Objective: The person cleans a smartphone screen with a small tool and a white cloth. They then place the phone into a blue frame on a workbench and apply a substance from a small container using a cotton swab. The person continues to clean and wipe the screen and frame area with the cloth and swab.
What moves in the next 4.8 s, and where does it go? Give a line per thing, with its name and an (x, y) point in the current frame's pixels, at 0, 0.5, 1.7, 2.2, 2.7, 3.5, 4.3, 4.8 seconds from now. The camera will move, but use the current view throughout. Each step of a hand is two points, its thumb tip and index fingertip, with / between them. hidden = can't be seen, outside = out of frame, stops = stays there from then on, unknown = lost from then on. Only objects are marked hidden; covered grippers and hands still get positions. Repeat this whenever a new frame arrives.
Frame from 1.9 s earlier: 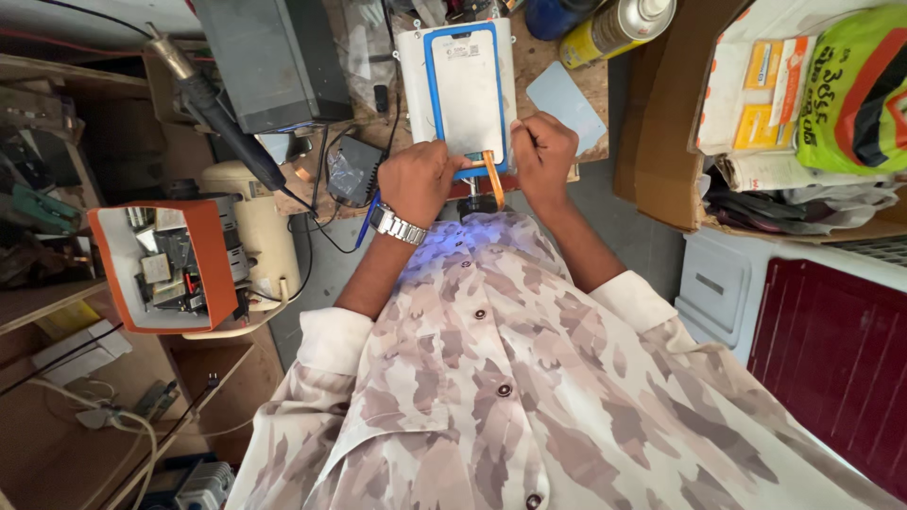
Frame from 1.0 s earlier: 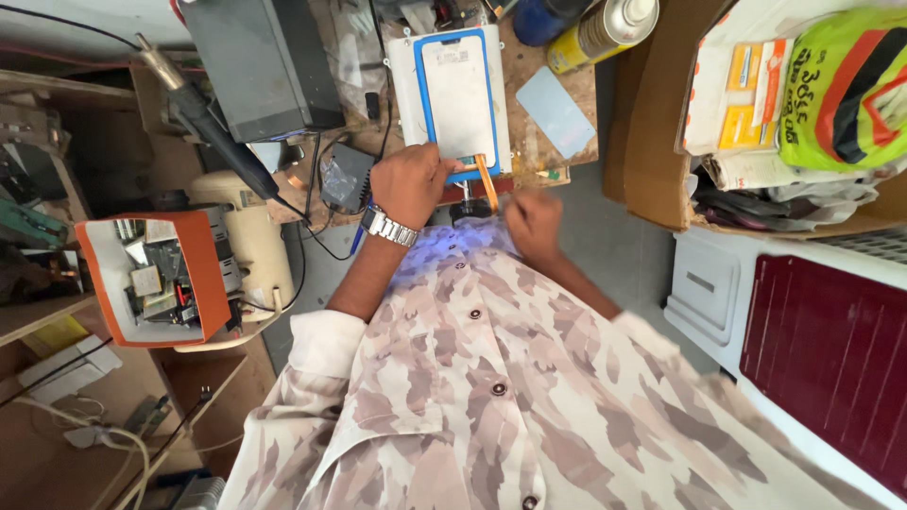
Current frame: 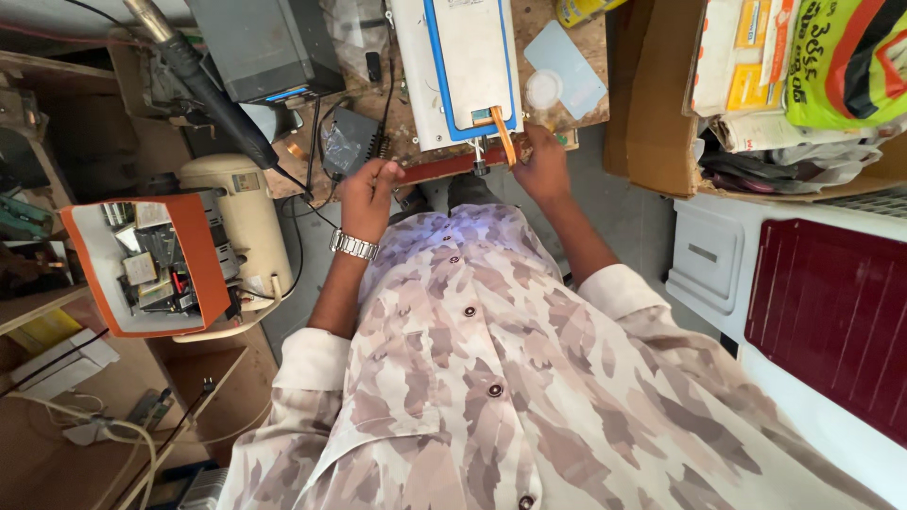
smartphone display panel: (472, 54) (472, 54) (459, 82) (455, 91) (439, 103) (447, 105) (445, 167) (449, 183)
small wad of white cloth: hidden hidden hidden hidden hidden hidden (342, 73) (358, 84)
left hand: (393, 163)/(397, 173) (408, 172)/(407, 182) (454, 132)/(434, 138) (438, 144)/(427, 148) (442, 153)/(428, 164) (508, 166)/(484, 170) (399, 68)/(404, 70) (396, 74)/(397, 100)
right hand: (516, 151)/(522, 130) (517, 137)/(534, 133) (495, 130)/(503, 115) (482, 148)/(491, 127) (469, 148)/(481, 132) (488, 131)/(485, 103) (492, 166)/(483, 136) (493, 174)/(484, 147)

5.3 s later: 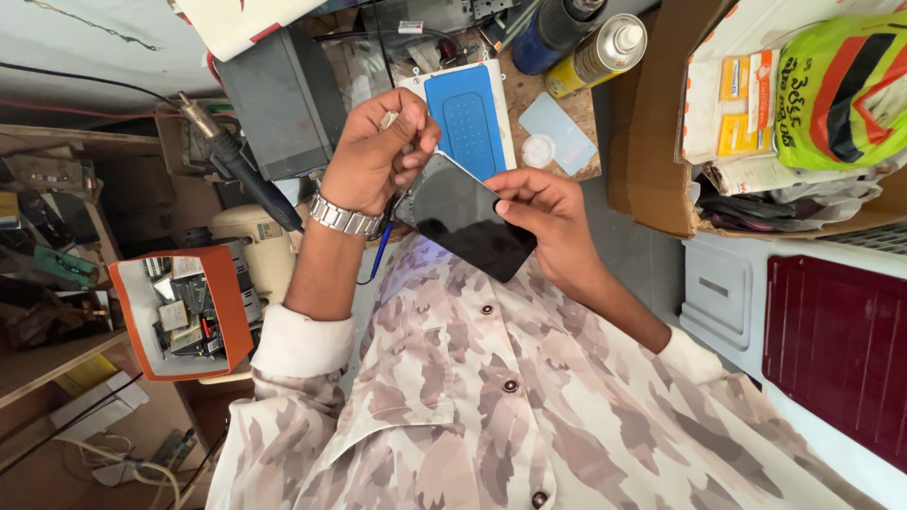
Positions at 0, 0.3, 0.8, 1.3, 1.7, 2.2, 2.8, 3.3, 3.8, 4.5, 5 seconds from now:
smartphone display panel: (466, 215) (469, 214) (467, 227) (469, 240) (466, 259) (472, 273) (475, 275) (497, 272) (505, 274) (498, 273) (500, 281)
small wad of white cloth: (388, 120) (388, 129) (371, 152) (353, 176) (369, 189) (387, 238) (375, 244) (364, 249) (395, 259) (406, 245) (387, 252)
left hand: (415, 104)/(415, 126) (420, 122)/(418, 137) (423, 165)/(419, 166) (401, 188)/(390, 199) (395, 190)/(385, 199) (396, 240)/(394, 241) (388, 259)/(386, 248) (406, 261)/(397, 260) (394, 263)/(409, 253) (448, 225)/(430, 260) (407, 215)/(412, 268)
right hand: (501, 207)/(490, 188) (506, 206)/(493, 185) (499, 212)/(484, 194) (498, 223)/(482, 207) (488, 237)/(471, 225) (490, 248)/(473, 237) (488, 248)/(471, 239) (513, 238)/(500, 231) (515, 240)/(498, 233) (505, 234)/(490, 229) (508, 242)/(494, 233)

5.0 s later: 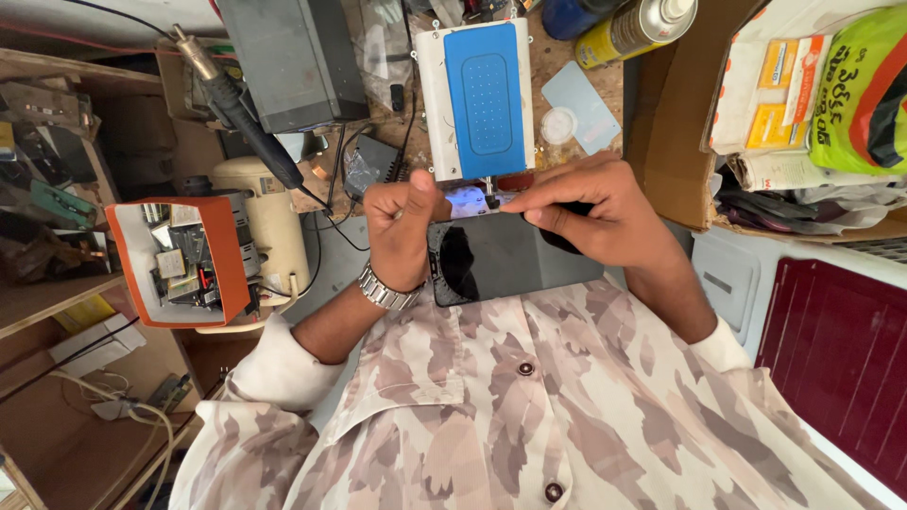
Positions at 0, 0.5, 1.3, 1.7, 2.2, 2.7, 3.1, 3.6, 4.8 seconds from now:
smartphone display panel: (516, 255) (515, 264) (530, 245) (536, 231) (526, 250) (618, 152) (542, 107) (503, 96) (497, 92)
small wad of white cloth: (398, 215) (386, 226) (369, 244) (358, 248) (351, 247) (286, 190) hidden hidden hidden
left hand: (423, 176)/(422, 234) (441, 197)/(394, 242) (414, 211)/(379, 251) (401, 216)/(365, 259) (411, 224)/(352, 259) (310, 145)/(290, 188) (256, 168)/(276, 194) (239, 249)/(217, 247) (488, 185)/(475, 187)
right hand: (528, 215)/(515, 203) (526, 223)/(512, 216) (542, 205)/(527, 199) (553, 199)/(536, 194) (539, 258)/(552, 231) (623, 133)/(627, 156) (565, 87)/(570, 122) (521, 100)/(524, 122) (510, 100)/(516, 75)

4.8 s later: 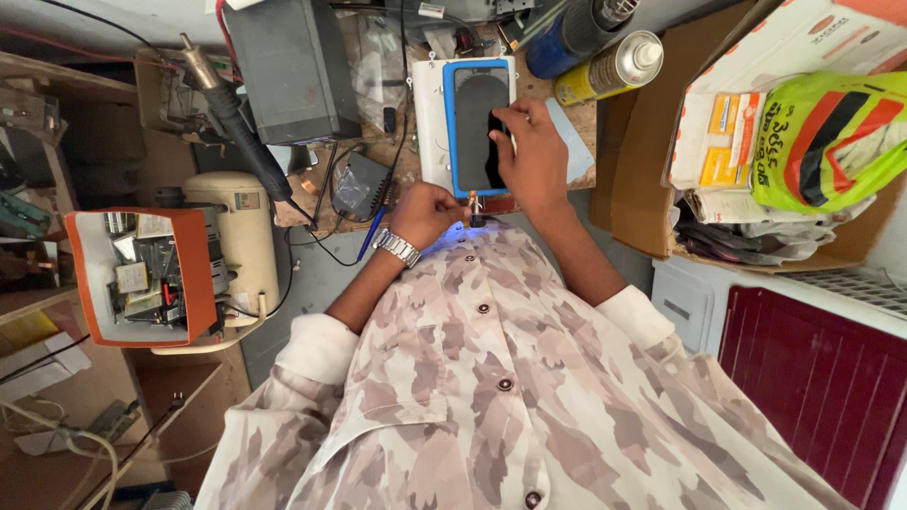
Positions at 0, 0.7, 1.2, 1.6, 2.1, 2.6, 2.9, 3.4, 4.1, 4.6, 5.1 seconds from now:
smartphone display panel: (480, 127) (477, 130) (497, 121) (380, 224) (468, 162) (468, 185) (473, 200) (446, 224) (462, 262) (451, 255) (441, 250)
white backlight sheets with orange flex cable: hidden hidden hidden hidden (343, 205) (296, 183) (391, 164) (378, 218) (242, 218) (283, 231) (296, 241)
left hand: (468, 212)/(455, 214) (443, 171)/(437, 166) (456, 163)/(443, 122) (378, 215)/(331, 150) (385, 231)/(335, 160) (333, 208)/(294, 115) (415, 199)/(378, 128) (407, 176)/(390, 158) (349, 214)/(356, 196) (391, 210)/(368, 170) (378, 182)/(369, 166)
right hand: (492, 136)/(499, 113) (458, 153)/(506, 90) (484, 158)/(514, 87) (403, 250)/(384, 161) (469, 211)/(464, 114) (459, 229)/(493, 133) (437, 227)/(490, 170) (413, 248)/(473, 244) (423, 276)/(479, 274) (424, 267)/(481, 293) (449, 254)/(472, 174)

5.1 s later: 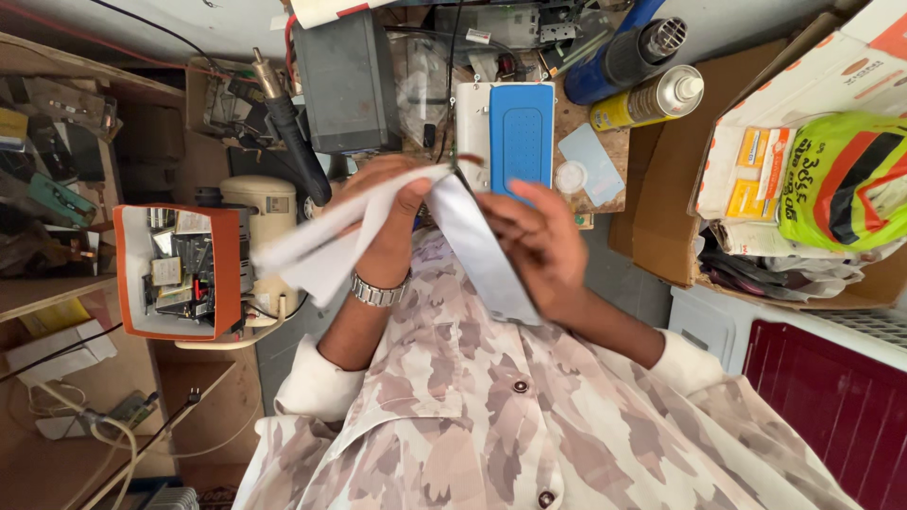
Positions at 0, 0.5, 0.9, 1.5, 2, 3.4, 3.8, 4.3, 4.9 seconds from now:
smartphone display panel: (483, 248) (486, 267) (480, 269) (475, 265) (491, 239) (501, 198) (526, 186) (535, 209) (503, 183)
white backlight sheets with orange flex cable: (347, 229) (378, 294) (344, 264) (331, 195) (174, 117) hidden hidden hidden hidden
left hand: (429, 179)/(421, 164) (475, 228)/(448, 198) (463, 210)/(443, 197) (437, 192)/(418, 178) (300, 136)/(259, 119) outside outside (157, 363)/(155, 362) (349, 218)/(378, 202)
right hand: (491, 252)/(520, 177) (473, 206)/(469, 200) (474, 212)/(473, 204) (466, 208)/(467, 199) (519, 186)/(518, 189) (539, 152)/(542, 147) (560, 150)/(569, 161) (580, 201)/(588, 195) (539, 231)/(539, 221)

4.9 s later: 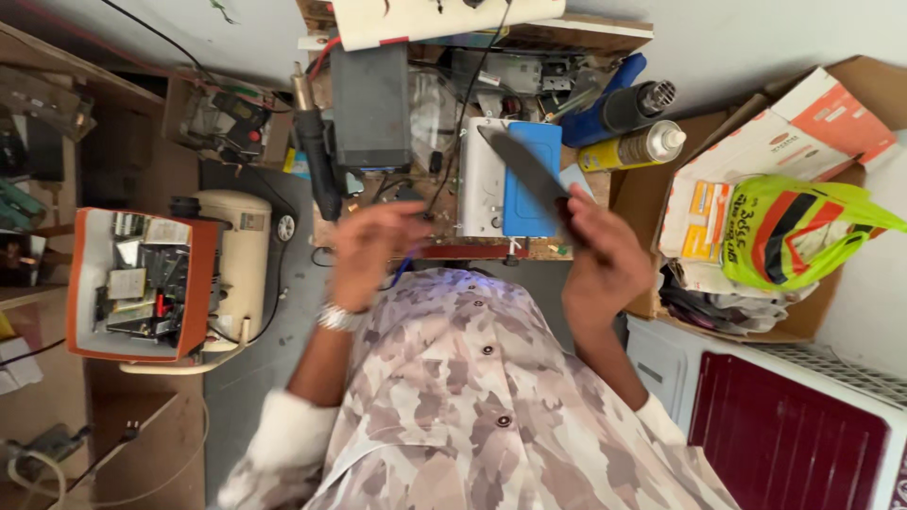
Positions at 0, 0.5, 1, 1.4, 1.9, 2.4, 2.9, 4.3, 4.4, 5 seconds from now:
smartphone display panel: (539, 184) (540, 170) (525, 158) (526, 157) (522, 156) (473, 152) (467, 161) (529, 161) stops
thin silvery film sheet: hidden hidden hidden hidden hidden (548, 141) (485, 141) hidden hidden hidden
left hand: (380, 226)/(401, 214) (530, 170)/(520, 172) (505, 161)/(498, 152) (507, 163)/(499, 153) (522, 162)/(511, 150) (453, 137)/(489, 134) (455, 141)/(512, 114) (505, 172)/(503, 151) (505, 169)/(501, 150) (514, 160)/(509, 144)
right hand: (571, 224)/(572, 215) (574, 207)/(578, 170) (539, 180)/(547, 155) (542, 172)/(549, 156) (539, 175)/(541, 172) (545, 177)/(545, 169) (496, 228)/(504, 164) (545, 184)/(556, 157) stops

